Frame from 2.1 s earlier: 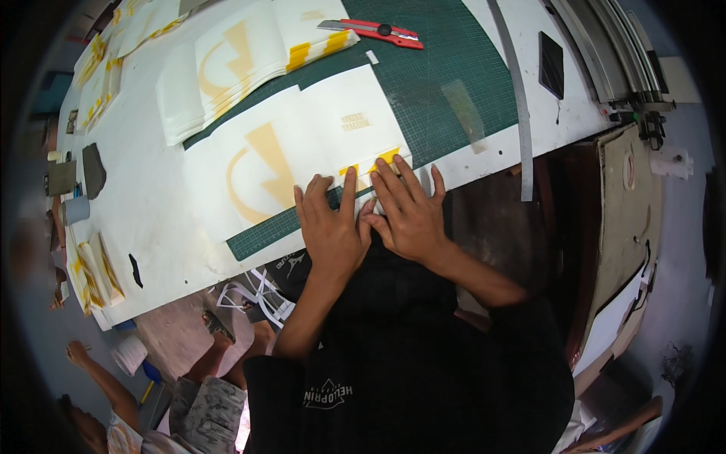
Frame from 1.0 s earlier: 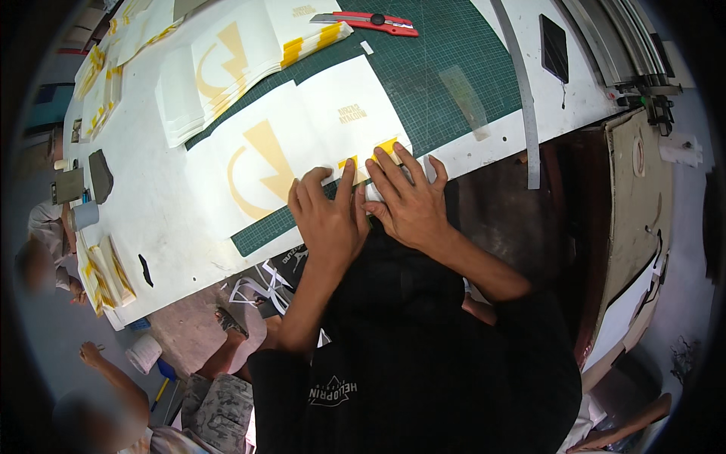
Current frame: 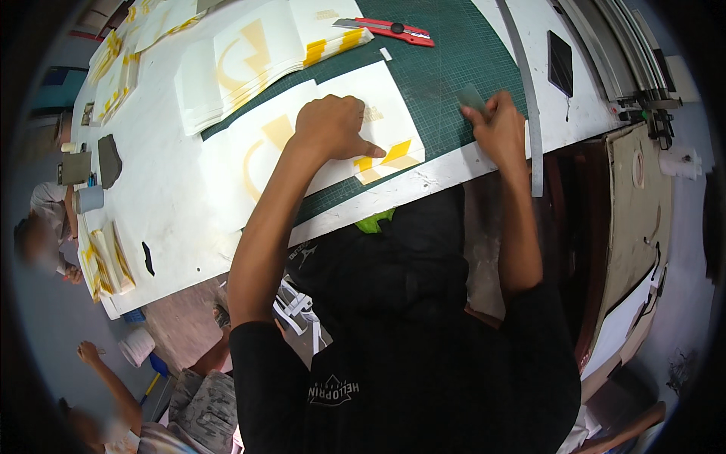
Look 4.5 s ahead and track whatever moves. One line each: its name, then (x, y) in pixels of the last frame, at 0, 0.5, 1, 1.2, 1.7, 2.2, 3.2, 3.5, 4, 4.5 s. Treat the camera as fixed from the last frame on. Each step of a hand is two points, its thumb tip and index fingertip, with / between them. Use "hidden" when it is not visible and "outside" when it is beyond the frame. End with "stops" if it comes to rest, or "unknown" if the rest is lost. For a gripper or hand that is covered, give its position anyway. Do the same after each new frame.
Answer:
red utility knife: (390, 30) (390, 30) (390, 30) (390, 30) (386, 29) (410, 50) stops
clear plastic strip: (475, 109) (376, 204) (433, 177) (458, 152) (468, 123) (477, 97) stops
white sheet with yellow print: (312, 145) (310, 142) (310, 145) (313, 145) (296, 138) (145, 61) (269, 57) stops
left hand: (378, 158)/(348, 133) (377, 159)/(348, 130) (378, 158)/(349, 130) (384, 156)/(361, 132) (340, 140)/(331, 136) outside (368, 184)/(368, 162) (372, 188)/(366, 163) stops
right hand: (462, 110)/(483, 104) (370, 183)/(382, 163) (427, 160)/(441, 148) (455, 131)/(468, 121) (416, 49)/(421, 25) (423, 72)/(427, 53) (407, 174)/(397, 159) (414, 169)/(401, 158) (419, 168)/(402, 155) (420, 168)/(399, 151)

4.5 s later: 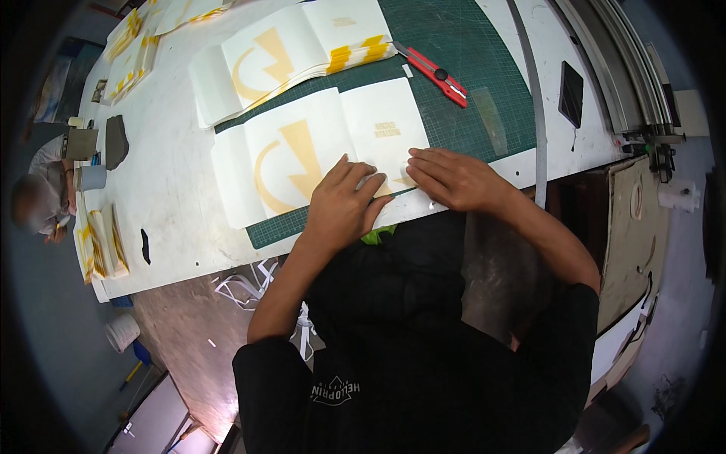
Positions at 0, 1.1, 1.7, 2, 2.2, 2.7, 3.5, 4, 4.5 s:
left hand: (386, 198)/(382, 177) (380, 192)/(377, 185) (378, 206)/(373, 181) (391, 214)/(379, 181) (391, 213)/(378, 182) (382, 208)/(375, 182) (380, 208)/(373, 182) (384, 199)/(375, 182) (393, 172)/(363, 168)
right hand: (429, 185)/(411, 167) (418, 190)/(416, 178) (401, 176)/(404, 170) (398, 173)/(406, 168) (399, 173)/(407, 167) (378, 225)/(390, 189) (381, 223)/(393, 191) (400, 213)/(417, 181) (392, 212)/(402, 180)

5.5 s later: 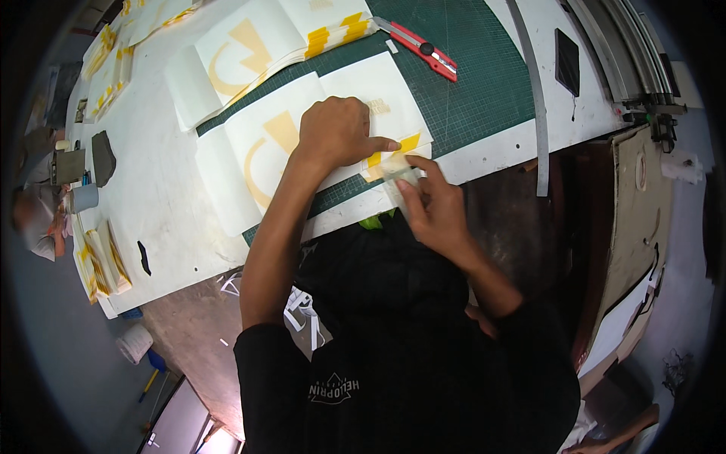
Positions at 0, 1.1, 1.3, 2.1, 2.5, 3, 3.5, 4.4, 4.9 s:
clear plastic strip: (403, 193) (491, 102) (479, 88) (489, 97) stops
white sheet with yellow print: (312, 142) (311, 140) (306, 143) (216, 15) (272, 28) stops
left hand: (393, 151)/(354, 138) (400, 165)/(383, 141) (393, 166)/(381, 154) outside (343, 25)/(332, 15) (371, 181)/(365, 160) (372, 187)/(364, 160) (376, 181)/(368, 162) (372, 176)/(371, 168)
right hand: (407, 180)/(413, 158) (479, 96)/(490, 88) (470, 73)/(489, 59) (431, 73)/(438, 57) (427, 85)/(430, 62) (412, 172)/(400, 156) (423, 159)/(417, 135) (419, 138)/(424, 129) (414, 163)/(411, 145)

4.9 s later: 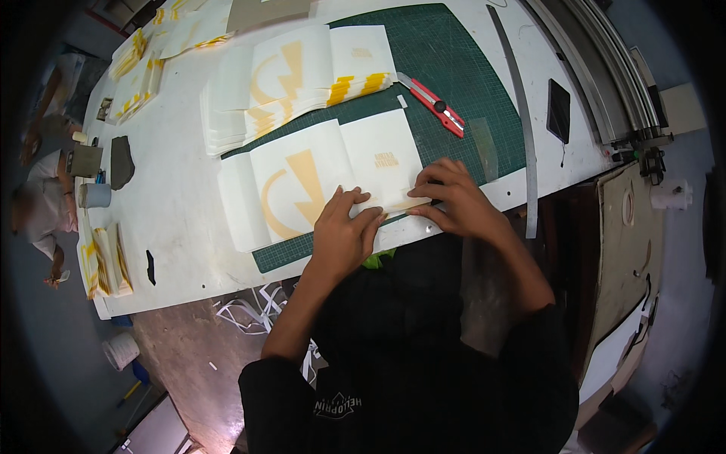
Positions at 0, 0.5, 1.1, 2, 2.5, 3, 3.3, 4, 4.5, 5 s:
left hand: (379, 217)/(378, 210) (380, 222)/(377, 211) (381, 223)/(377, 211) (383, 226)/(378, 197) (400, 238)/(384, 200) (393, 231)/(383, 198) (385, 230)/(381, 199) (385, 229)/(380, 200) (382, 217)/(378, 199) (387, 197)/(365, 174)
right hand: (417, 208)/(416, 192) (415, 213)/(414, 205) (413, 213)/(412, 204) (413, 195)/(417, 192) (413, 190)/(418, 189) (415, 205)/(419, 189) (385, 243)/(396, 209) (384, 243)/(397, 210) (390, 238)/(402, 205) (372, 247)/(379, 211)

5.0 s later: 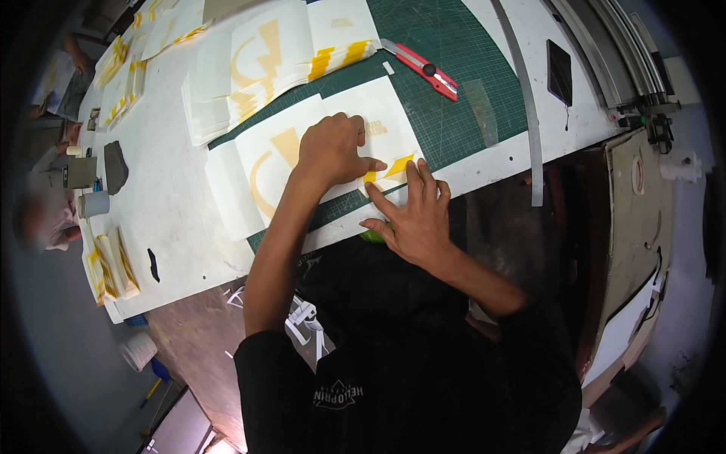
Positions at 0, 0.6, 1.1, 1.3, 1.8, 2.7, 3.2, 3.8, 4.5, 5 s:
clear plastic strip: (481, 112) (481, 112) (482, 104) (481, 133) (388, 216) (492, 129) (489, 122) stops
white sheet with yellow print: (312, 159) (310, 160) (313, 159) (312, 159) (312, 160) (313, 160) (188, 142) (286, 49) (281, 65) (281, 65)
left hand: (379, 169)/(354, 148) (377, 169)/(353, 146) (380, 169)/(354, 142) (380, 170)/(354, 143) (378, 169)/(356, 141) (393, 178)/(380, 156) (152, 155)/(153, 156) (346, 37)/(340, 38) (352, 191)/(356, 178) (381, 202)/(363, 164)
right hand: (367, 223)/(371, 185) (383, 211)/(390, 175) (468, 97)/(493, 99) (461, 119)/(478, 114) (378, 190)/(385, 173) (484, 101)/(498, 92) (429, 86)/(438, 71) (433, 87)/(443, 73) (428, 161)/(437, 145) (414, 153)/(417, 158)

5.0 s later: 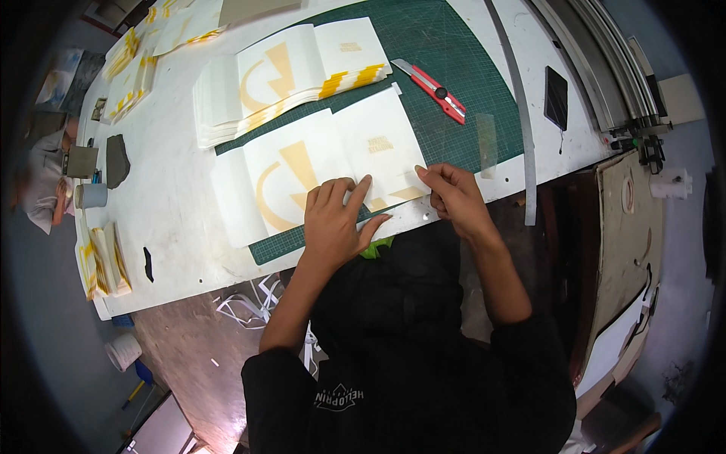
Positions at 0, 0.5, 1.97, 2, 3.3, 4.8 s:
left hand: (383, 217)/(368, 179) (376, 204)/(369, 185) (380, 211)/(368, 182) (380, 213)/(368, 183) (380, 221)/(374, 192) (376, 219)/(374, 193)
right hand: (417, 171)/(419, 176) (420, 183)/(431, 160) (407, 178)/(409, 175) (407, 176)/(409, 174) (383, 231)/(387, 200) (403, 216)/(415, 186)

